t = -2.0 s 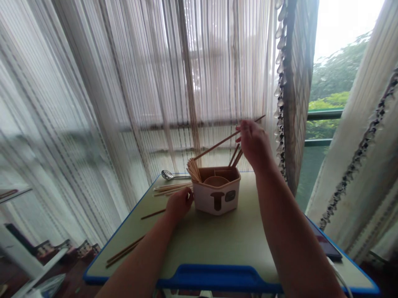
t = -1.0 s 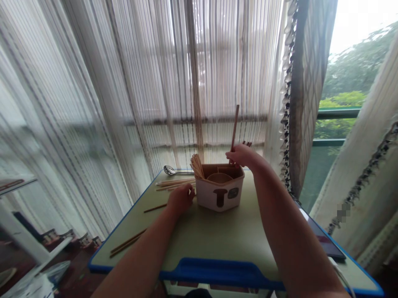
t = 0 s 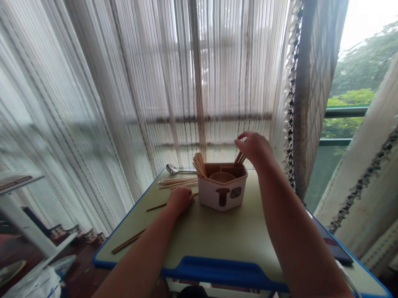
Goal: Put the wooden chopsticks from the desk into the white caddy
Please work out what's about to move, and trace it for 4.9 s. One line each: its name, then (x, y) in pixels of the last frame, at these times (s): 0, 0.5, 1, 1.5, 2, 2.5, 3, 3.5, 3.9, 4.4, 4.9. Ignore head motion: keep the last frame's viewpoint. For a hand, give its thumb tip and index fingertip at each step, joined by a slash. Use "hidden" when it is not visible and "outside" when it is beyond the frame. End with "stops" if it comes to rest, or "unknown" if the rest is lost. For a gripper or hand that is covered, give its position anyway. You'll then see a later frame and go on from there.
brown wooden chopstick: (169, 203) (170, 192) (169, 180) (180, 174) (206, 151) (206, 145) (251, 118) (238, 134) (237, 143) (232, 152) (234, 152)
left hand: (193, 194)/(190, 198) (184, 181)/(183, 182) (174, 177)/(175, 174) (179, 179)/(180, 176) (180, 179)/(182, 177) (187, 181)/(189, 180) (198, 186)/(193, 175) (203, 190)/(200, 181) (205, 191)/(201, 183) (205, 191)/(201, 183) (196, 194)/(199, 188)
right hand: (237, 141)/(239, 140) (231, 139)/(234, 141) (211, 152)/(207, 150) (194, 163)/(194, 165) (231, 128)/(229, 138) (200, 148)/(201, 152) (245, 120)/(242, 125) (235, 137)/(236, 138) (234, 146)/(236, 145) (233, 142)/(232, 138) (233, 137)/(232, 132)

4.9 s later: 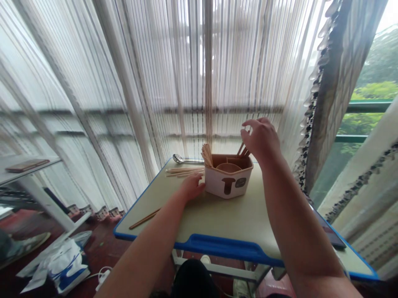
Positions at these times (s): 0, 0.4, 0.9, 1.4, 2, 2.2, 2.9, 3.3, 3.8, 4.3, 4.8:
brown wooden chopstick: (157, 211) (157, 211) (164, 203) (175, 196) (210, 194) (213, 194) (255, 168) (282, 117) (255, 120) (246, 134) (246, 137)
left hand: (203, 184)/(205, 178) (195, 192)/(188, 191) (194, 193)/(192, 193) (201, 193)/(203, 193) (196, 195)/(196, 195) (197, 194)/(197, 196) (201, 192)/(199, 182) (205, 194)/(205, 184) stops
right hand: (244, 130)/(243, 125) (231, 180)/(228, 173) (223, 200)/(220, 196) (215, 202)/(212, 192) (239, 191)/(238, 190) (248, 189)/(246, 188) (258, 169)/(253, 167) (273, 132)/(269, 129) (254, 121)/(251, 121) (244, 135)/(245, 132) (245, 136)/(246, 126)

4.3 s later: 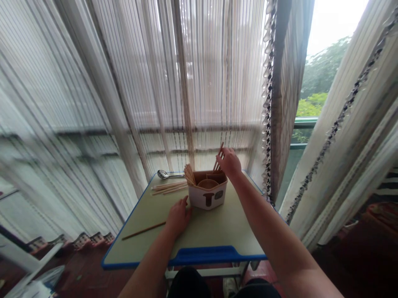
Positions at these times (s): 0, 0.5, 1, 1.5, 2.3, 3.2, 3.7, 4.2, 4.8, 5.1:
brown wooden chopstick: (157, 225) (157, 225) (157, 225) (157, 225) (158, 226) (165, 226) (181, 220) (193, 217) (205, 196) (231, 154)
left hand: (189, 208)/(188, 196) (189, 210)/(189, 198) (189, 210)/(188, 198) (190, 210)/(188, 198) (180, 215)/(179, 208) (176, 222)/(179, 220) (176, 221)/(178, 215) (180, 224)/(182, 222) (186, 220)/(187, 216) (191, 195)/(182, 184)
right hand: (219, 155)/(219, 153) (219, 156)/(219, 147) (220, 152)/(216, 146) (220, 156)/(215, 151) (220, 163)/(219, 156) (197, 219)/(196, 209) (210, 209)/(207, 210) (202, 215)/(200, 214) (212, 190)/(210, 189) (233, 151)/(229, 152)

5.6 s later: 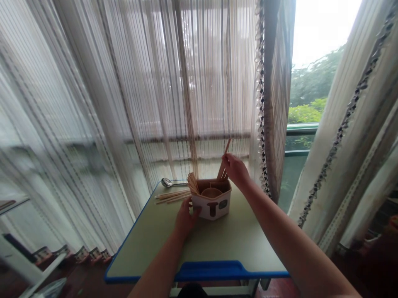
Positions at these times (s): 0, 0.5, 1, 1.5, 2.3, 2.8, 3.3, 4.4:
brown wooden chopstick: (224, 160) (218, 169) (219, 170) (218, 169) (219, 171) hidden hidden hidden
left hand: (198, 208)/(193, 197) (198, 209)/(193, 198) (198, 208)/(193, 198) (197, 208)/(193, 199) (198, 208)/(194, 199) (197, 207)/(198, 197) (182, 209)/(185, 203) (169, 207)/(169, 208)
right hand: (223, 158)/(222, 160) (220, 166)/(219, 155) (220, 159)/(218, 159) (219, 160)/(219, 157) (216, 160)/(219, 162) (218, 160)/(222, 161) (201, 202)/(198, 198) (186, 207)/(184, 200)

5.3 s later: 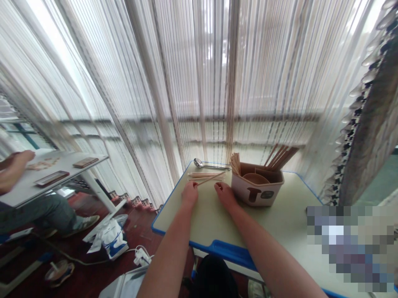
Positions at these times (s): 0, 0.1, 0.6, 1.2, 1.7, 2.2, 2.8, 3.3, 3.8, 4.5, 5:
pale wooden chopstick: (205, 181) (206, 182) (215, 182) (294, 164) (275, 170) (275, 174) (319, 164) (290, 181) (285, 195) (277, 204) (274, 200)
left hand: (195, 186)/(197, 185) (197, 187)/(199, 186) (202, 190)/(203, 184) (229, 185)/(227, 174) (230, 191)/(230, 180) stops
right hand: (216, 184)/(214, 184) (216, 182)/(214, 182) (220, 180)/(219, 180) (298, 164)/(292, 162) (275, 167)/(272, 169) (276, 171)/(273, 174) (319, 166)/(364, 155) (294, 181)/(294, 170) (280, 199)/(267, 198) (273, 210)/(265, 209) (269, 207)/(259, 203)

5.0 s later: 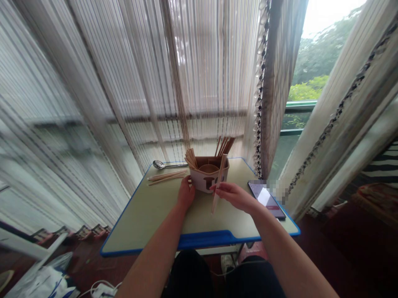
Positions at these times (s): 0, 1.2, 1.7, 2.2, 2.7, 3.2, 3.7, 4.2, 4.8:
pale wooden chopstick: (219, 183) (239, 151) (228, 159) (224, 160) stops
pale wooden chopstick: hidden hidden hidden hidden (168, 179) (168, 179) (169, 182) (170, 177) (192, 177)
left hand: (192, 186)/(192, 176) (193, 185)/(192, 177) (193, 185)/(192, 177) (193, 185)/(192, 176) (179, 184)/(176, 178) (159, 194)/(153, 193) (158, 194)/(153, 192) (158, 194)/(152, 193) (160, 195)/(156, 194)
right hand: (215, 190)/(210, 189) (236, 153)/(234, 148) (225, 155)/(222, 158) (222, 164)/(220, 165) (216, 174)/(216, 167) (178, 181)/(173, 177) (176, 180)/(176, 180) (175, 179)/(173, 180) (192, 193)/(193, 189)

